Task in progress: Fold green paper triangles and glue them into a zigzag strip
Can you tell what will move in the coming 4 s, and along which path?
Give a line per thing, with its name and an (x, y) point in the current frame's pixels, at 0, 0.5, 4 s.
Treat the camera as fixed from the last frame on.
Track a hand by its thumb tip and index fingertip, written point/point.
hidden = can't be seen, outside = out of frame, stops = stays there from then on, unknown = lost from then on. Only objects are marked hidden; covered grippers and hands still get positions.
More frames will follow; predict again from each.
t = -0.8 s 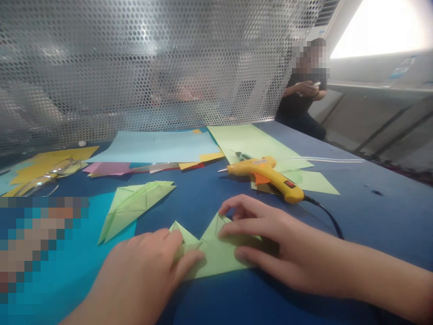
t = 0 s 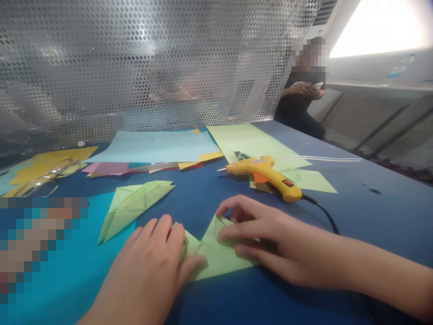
green paper zigzag strip: (213, 253) (210, 254) (212, 266)
left hand: (193, 250)/(172, 254) (202, 247)/(168, 250) (161, 281)/(171, 241)
right hand: (236, 244)/(220, 248) (235, 258)/(211, 267) (247, 289)/(220, 275)

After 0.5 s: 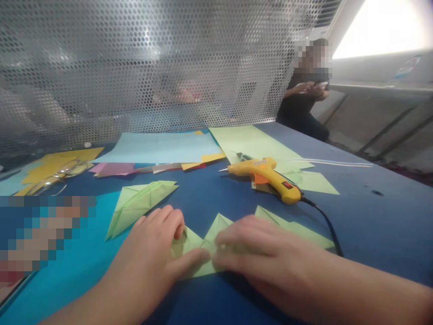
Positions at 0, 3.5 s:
green paper zigzag strip: (212, 250) (215, 260)
left hand: (205, 244)/(173, 245) (167, 273)/(176, 237)
right hand: (237, 253)/(214, 262) (248, 281)/(223, 268)

